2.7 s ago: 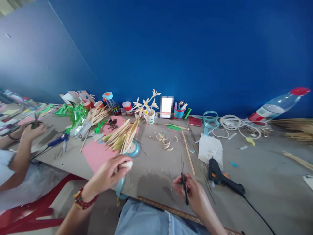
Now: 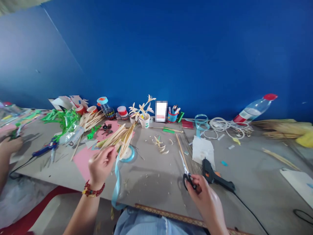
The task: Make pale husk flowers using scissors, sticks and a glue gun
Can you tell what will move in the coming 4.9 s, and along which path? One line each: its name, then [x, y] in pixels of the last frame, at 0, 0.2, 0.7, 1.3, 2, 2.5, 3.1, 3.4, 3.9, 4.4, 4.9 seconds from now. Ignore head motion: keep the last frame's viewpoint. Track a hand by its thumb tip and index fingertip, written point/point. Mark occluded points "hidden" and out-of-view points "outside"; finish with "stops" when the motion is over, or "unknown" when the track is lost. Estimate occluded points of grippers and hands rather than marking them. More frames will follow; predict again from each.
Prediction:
long pale corn husk strip: [119, 145] [144, 164] [157, 165] [166, 162] [172, 159] [163, 160] [168, 170] [167, 173] stops
left hand: [114, 151]/[116, 148] [139, 164]/[146, 157] [157, 163]/[157, 156] [168, 172]/[166, 175] [164, 171]/[163, 175] [145, 159]/[141, 148] [167, 173]/[164, 178] [168, 173]/[163, 176] [168, 175]/[163, 177] stops
right hand: [187, 181]/[191, 179] [191, 177]/[194, 176] [186, 176]/[186, 180] [169, 176]/[172, 178] [169, 176]/[171, 178] [171, 174]/[172, 179] [169, 173]/[170, 175] [169, 173]/[173, 176] [168, 173]/[171, 177] stops

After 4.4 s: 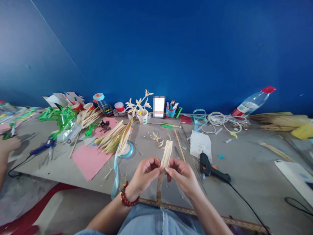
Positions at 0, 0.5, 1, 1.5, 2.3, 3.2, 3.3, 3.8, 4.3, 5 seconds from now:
long pale corn husk strip: [163, 167] [163, 167] [164, 167] [164, 165] [104, 160] [161, 170] [159, 164] [161, 173] [158, 156] [157, 157]
wooden stick: [179, 146] [179, 146] [179, 146] [179, 146] [179, 146] [179, 146] [179, 146] [179, 146] [180, 147] [184, 138]
left hand: [166, 168]/[161, 172] [166, 167]/[161, 173] [165, 167]/[161, 170] [164, 169]/[162, 174] [103, 155]/[101, 159] [164, 163]/[162, 165] [159, 157]/[157, 160] [155, 169]/[160, 172] [150, 159]/[152, 161] [156, 161]/[155, 161]
right hand: [164, 167]/[168, 172] [165, 168]/[169, 172] [165, 167]/[167, 171] [167, 169]/[168, 172] [183, 156]/[185, 160] [161, 174]/[166, 175] [164, 177]/[166, 175] [171, 178]/[168, 179] [189, 154]/[187, 156] [190, 147]/[192, 149]

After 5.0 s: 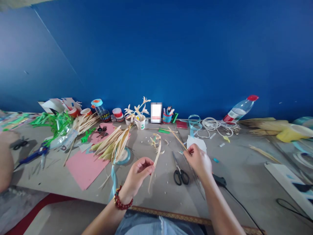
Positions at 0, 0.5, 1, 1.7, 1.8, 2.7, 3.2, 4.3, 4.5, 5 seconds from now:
long pale corn husk strip: [156, 162] [173, 163] [172, 163] [180, 164] [179, 165] [168, 170] [174, 162] [169, 174] [173, 166] [169, 153]
wooden stick: [180, 143] [181, 150] [181, 150] [178, 152] [181, 152] [168, 158] [163, 165] [176, 172] [175, 166] [160, 160]
left hand: [154, 166]/[154, 166] [169, 174]/[165, 175] [163, 175]/[160, 177] [164, 176]/[161, 179] [163, 175]/[160, 178] [162, 169]/[161, 170] [164, 171]/[162, 171] [158, 172]/[155, 175] [157, 169]/[154, 171] [161, 164]/[160, 166]
right hand: [187, 152]/[189, 153] [170, 164]/[173, 169] [170, 165]/[172, 168] [172, 167]/[169, 174] [173, 166]/[169, 173] [174, 169]/[170, 174] [166, 176]/[163, 183] [176, 173]/[177, 188] [177, 167]/[172, 180] [163, 164]/[162, 175]

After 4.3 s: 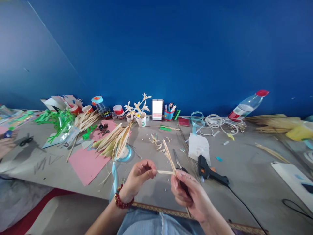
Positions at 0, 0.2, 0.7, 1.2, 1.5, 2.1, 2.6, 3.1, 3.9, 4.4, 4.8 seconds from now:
long pale corn husk strip: [169, 172] [174, 164] [170, 152] [174, 152] [171, 152] [167, 157] [164, 158] [168, 157] [167, 149] [167, 157] [167, 157]
wooden stick: [175, 172] [175, 165] [160, 159] [162, 152] [165, 152] [169, 155] [164, 155] [160, 156] [162, 161] [167, 158] [163, 161]
left hand: [158, 171]/[154, 173] [157, 167]/[154, 169] [161, 163]/[160, 165] [161, 154]/[160, 156] [161, 155]/[160, 158] [161, 157]/[159, 159] [159, 158]/[157, 160] [158, 158]/[156, 160] [162, 162]/[163, 163] [157, 164]/[155, 167] [158, 165]/[156, 168]
right hand: [176, 172]/[177, 187] [177, 165]/[172, 179] [163, 162]/[162, 173] [165, 155]/[163, 164] [167, 153]/[165, 165] [170, 154]/[171, 167] [165, 155]/[168, 170] [163, 159]/[166, 172] [163, 163]/[168, 174] [169, 158]/[172, 173] [164, 161]/[171, 176]

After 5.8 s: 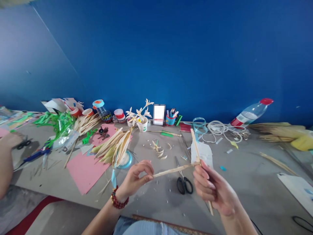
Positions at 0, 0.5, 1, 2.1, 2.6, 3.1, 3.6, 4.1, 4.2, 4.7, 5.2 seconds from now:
long pale corn husk strip: [174, 170] [173, 157] [180, 166] [175, 173] [177, 165] [176, 166] [174, 162] [174, 166] [175, 167] [170, 157] [179, 166]
wooden stick: [201, 168] [192, 184] [165, 173] [202, 185] [198, 175] [187, 165] [182, 168] [182, 167] [186, 165] [180, 179] [168, 178]
left hand: [154, 177]/[151, 180] [156, 170]/[156, 171] [162, 175]/[162, 177] [154, 172]/[151, 175] [158, 171]/[157, 172] [162, 177]/[164, 179] [170, 172]/[167, 175] [166, 178]/[165, 180] [167, 181]/[165, 182] [160, 173]/[160, 175] [164, 177]/[164, 182]
right hand: [202, 161]/[206, 178] [188, 188]/[185, 192] [164, 176]/[163, 184] [200, 173]/[206, 192] [186, 176]/[184, 174] [177, 164]/[178, 173] [170, 169]/[172, 174] [174, 169]/[177, 177] [176, 166]/[178, 173] [180, 182]/[173, 177] [166, 177]/[168, 190]

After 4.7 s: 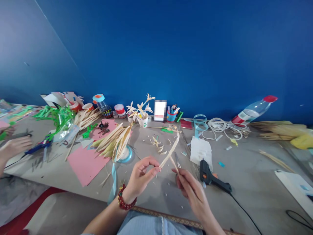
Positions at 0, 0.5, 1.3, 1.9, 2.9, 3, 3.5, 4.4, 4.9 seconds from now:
long pale corn husk strip: [171, 152] [179, 161] [167, 173] [168, 172] [166, 173] [167, 172] [170, 170] [163, 147] [159, 148]
wooden stick: [179, 173] [169, 172] [178, 183] [182, 185] [177, 184] [180, 185] [191, 187] [193, 151] [186, 157]
left hand: [160, 167]/[160, 169] [164, 171]/[163, 175] [161, 170]/[159, 173] [157, 167]/[155, 171] [160, 171]/[158, 175] [159, 170]/[157, 174] [153, 167]/[151, 171] [143, 162]/[143, 164] [153, 165]/[152, 164]
right hand: [179, 176]/[172, 171] [166, 171]/[167, 183] [171, 171]/[174, 191] [174, 169]/[175, 189] [170, 171]/[176, 189] [172, 171]/[178, 190] [183, 169]/[189, 191] [190, 150]/[187, 140] [180, 164]/[182, 169]

